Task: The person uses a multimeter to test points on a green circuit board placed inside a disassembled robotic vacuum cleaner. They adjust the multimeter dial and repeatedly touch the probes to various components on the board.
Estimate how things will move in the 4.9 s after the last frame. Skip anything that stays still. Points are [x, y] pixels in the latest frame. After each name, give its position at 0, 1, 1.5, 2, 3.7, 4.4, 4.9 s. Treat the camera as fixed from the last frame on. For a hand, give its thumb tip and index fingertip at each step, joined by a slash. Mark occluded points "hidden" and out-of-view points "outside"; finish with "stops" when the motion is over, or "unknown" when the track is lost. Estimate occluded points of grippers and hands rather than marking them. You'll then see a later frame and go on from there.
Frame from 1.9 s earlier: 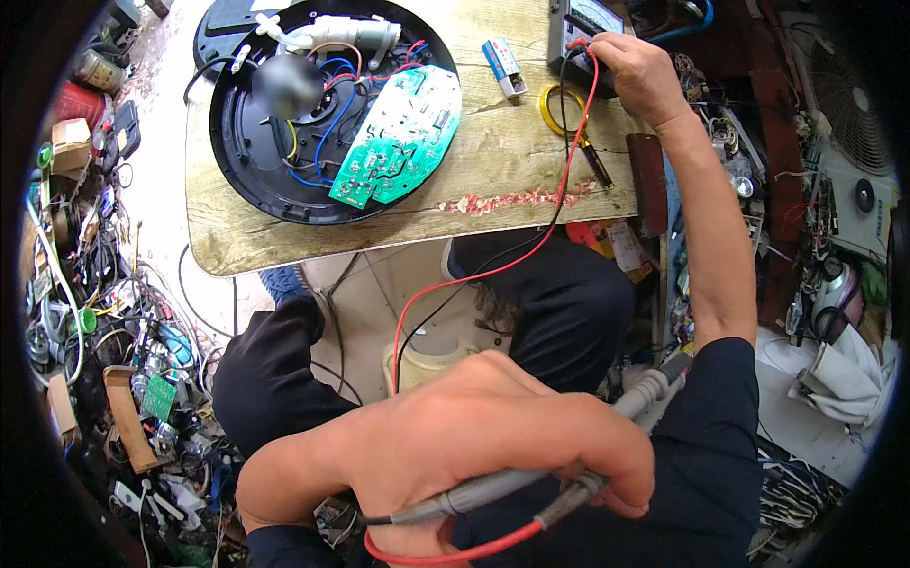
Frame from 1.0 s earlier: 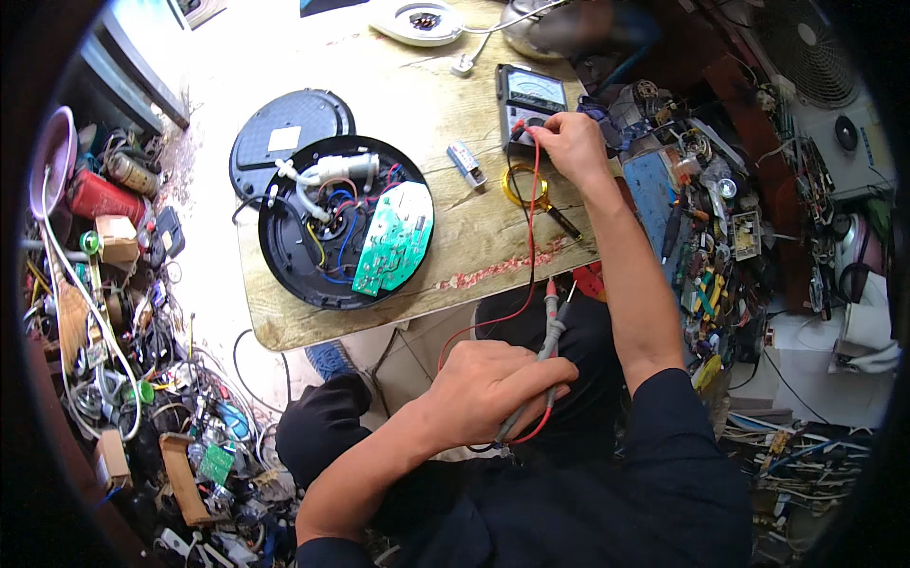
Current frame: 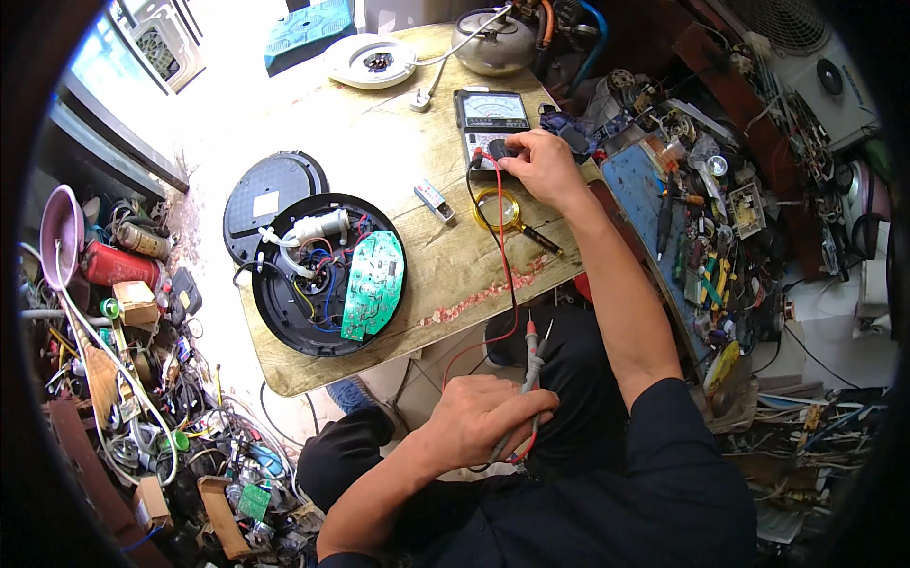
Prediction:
grey test probe with black lead: [522, 398] [529, 394] [531, 394] [555, 378] [528, 349] [517, 349] [519, 350]
grey test probe with red lead: [533, 369] [540, 364] [541, 363] [557, 354] [521, 319] [511, 323] [513, 324]
left hand: [537, 413]/[554, 399] [540, 409]/[561, 393] [533, 410]/[557, 393] [560, 405]/[572, 383] [541, 367]/[551, 346] [534, 369]/[543, 346] [534, 367]/[543, 349]

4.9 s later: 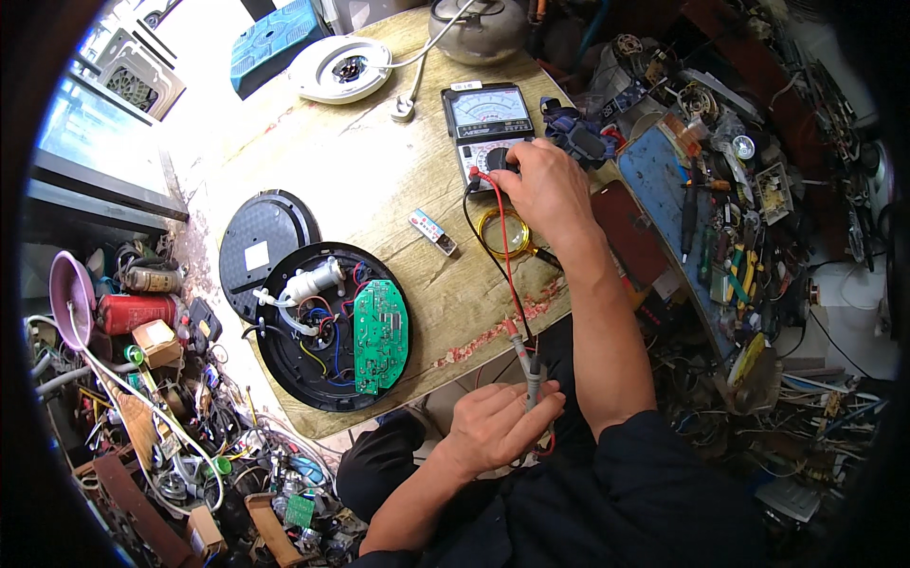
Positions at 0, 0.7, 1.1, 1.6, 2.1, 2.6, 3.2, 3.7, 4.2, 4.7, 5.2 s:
grey test probe with black lead: [533, 393] [546, 394] [463, 404] [463, 433] outside [216, 451] [222, 433] [227, 433] [234, 426] stops
grey test probe with red lead: [526, 366] [535, 358] [468, 384] [466, 401] [630, 251] [491, 224] [474, 231] [497, 238] [524, 226] [523, 229] [520, 233]
left hand: [550, 407]/[558, 394] [546, 412]/[556, 392] [488, 423]/[490, 410] [480, 442]/[488, 433] outside [193, 488]/[198, 406] [201, 430]/[215, 393] [186, 449]/[229, 398] [193, 436]/[238, 398] [194, 433]/[238, 400] [201, 426]/[248, 400]
right hand: [496, 175]/[515, 166] [511, 153]/[525, 137] [476, 277]/[461, 264] [472, 399]/[447, 392] [667, 303]/[619, 201] [498, 236]/[489, 203] [485, 225]/[466, 210] [516, 226]/[496, 221] [551, 211]/[525, 210] [546, 214]/[522, 212] [542, 216]/[521, 217]

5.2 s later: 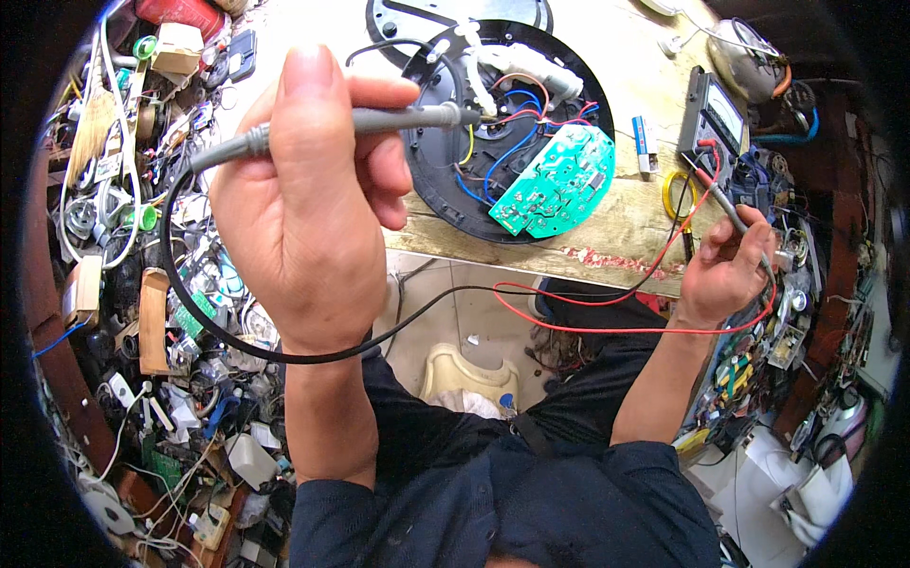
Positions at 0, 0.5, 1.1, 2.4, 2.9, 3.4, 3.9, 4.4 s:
grey test probe with black lead: [348, 122] [378, 129] [373, 145] [408, 146] [432, 148] [442, 150] [444, 150] [451, 154]
grey test probe with red lead: [732, 216] [732, 219] [731, 220] [728, 217] [734, 218] [724, 225] [723, 228] [721, 233]
left hand: [293, 43]/[398, 97] [333, 42]/[416, 108] [366, 50]/[437, 131] [434, 84]/[449, 160] [458, 88]/[465, 164] [471, 94]/[469, 163] [475, 94]/[471, 162] [480, 99]/[477, 160]
right hand: [765, 223]/[738, 207] [765, 225]/[735, 206] [763, 223]/[733, 207] [745, 215]/[732, 202] [752, 221]/[736, 202] [744, 221]/[730, 209] [740, 222]/[726, 212] [743, 225]/[720, 215]

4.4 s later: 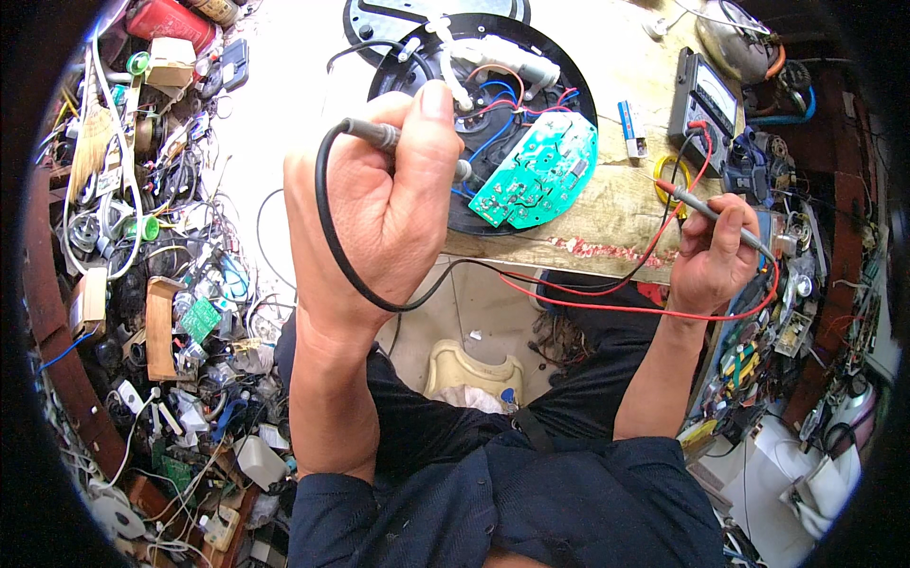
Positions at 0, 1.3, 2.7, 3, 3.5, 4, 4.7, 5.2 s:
grey test probe with black lead: [415, 149] [407, 158] [390, 156] [383, 159] stops
grey test probe with red lead: [714, 216] [718, 191] [708, 197] stops
left hand: [436, 93]/[445, 153] [418, 96]/[437, 157] [410, 87]/[433, 151] [402, 93]/[420, 156] stops
right hand: [737, 207]/[713, 198] [727, 186]/[710, 160] [725, 180]/[694, 172] [725, 179]/[692, 171] [728, 181]/[694, 174] stops

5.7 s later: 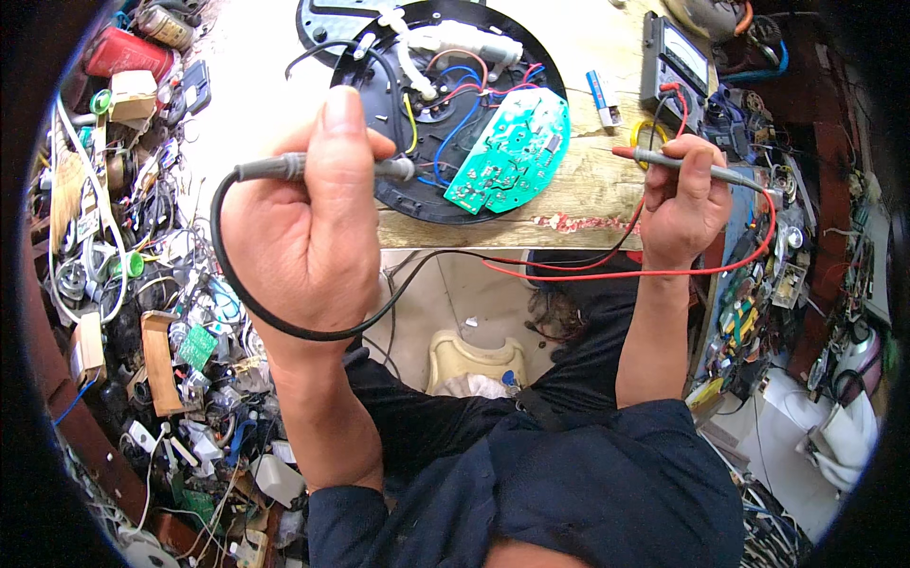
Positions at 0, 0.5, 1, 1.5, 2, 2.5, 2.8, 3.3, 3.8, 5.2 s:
grey test probe with black lead: [334, 168] [332, 169] [331, 175] [336, 176] [337, 180] [340, 181] [344, 185] [369, 166] [410, 139] [403, 124]
grey test probe with red lead: [690, 168] [687, 170] [676, 173] [664, 175] [664, 171] [667, 162] [661, 159] [670, 167] [673, 176] [674, 177]
left hand: [337, 91]/[379, 150] [338, 95]/[376, 154] [336, 100]/[377, 156] [338, 103]/[376, 154] [335, 110]/[377, 160] [341, 116]/[380, 159] [346, 118]/[384, 165] [382, 106]/[411, 156] [427, 106]/[449, 134] [430, 92]/[428, 139]
right hand: [700, 147]/[670, 144] [696, 150]/[666, 149] [679, 156]/[653, 159] [659, 159]/[632, 164] [655, 150]/[633, 156] [660, 147]/[643, 135] [653, 144]/[639, 129] [681, 162]/[653, 137] [682, 169]/[660, 146] [681, 168]/[667, 150]

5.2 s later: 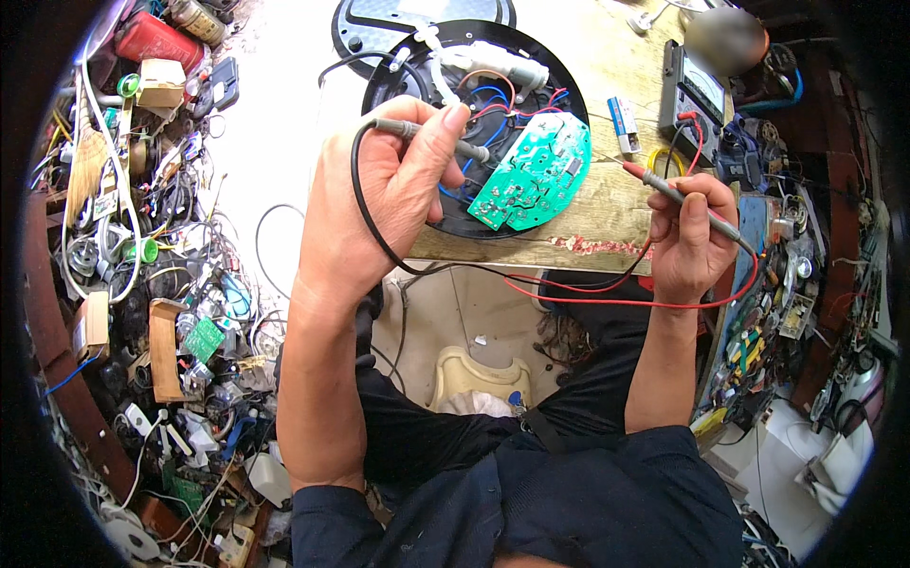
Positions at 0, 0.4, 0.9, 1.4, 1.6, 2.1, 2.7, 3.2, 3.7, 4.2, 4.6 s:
grey test probe with black lead: [434, 138] [435, 139] [432, 140] [432, 140] [435, 142] [443, 142] [448, 144] [427, 118] [472, 58] [439, 44] [466, 69]
grey test probe with red lead: [687, 203] [689, 208] [692, 211] [692, 210] [693, 211] [692, 210] [695, 213] [706, 210] [732, 171] [734, 177] [702, 169]
left hand: [461, 109]/[456, 154] [459, 113]/[459, 145] [455, 111]/[455, 142] [459, 112]/[458, 145] [461, 115]/[460, 147] [468, 114]/[467, 148] [477, 115]/[468, 155] [434, 84]/[451, 107] [479, 37]/[491, 56] [462, 20]/[461, 53] [491, 44]/[480, 76]
right hand: [694, 195]/[682, 177] [695, 196]/[685, 181] [697, 200]/[687, 185] [697, 202]/[686, 183] [698, 202]/[686, 182] [699, 202]/[686, 185] [700, 205]/[688, 185] [719, 204]/[703, 184] [740, 164]/[729, 147] [743, 169]/[726, 153] [707, 152]/[692, 143]

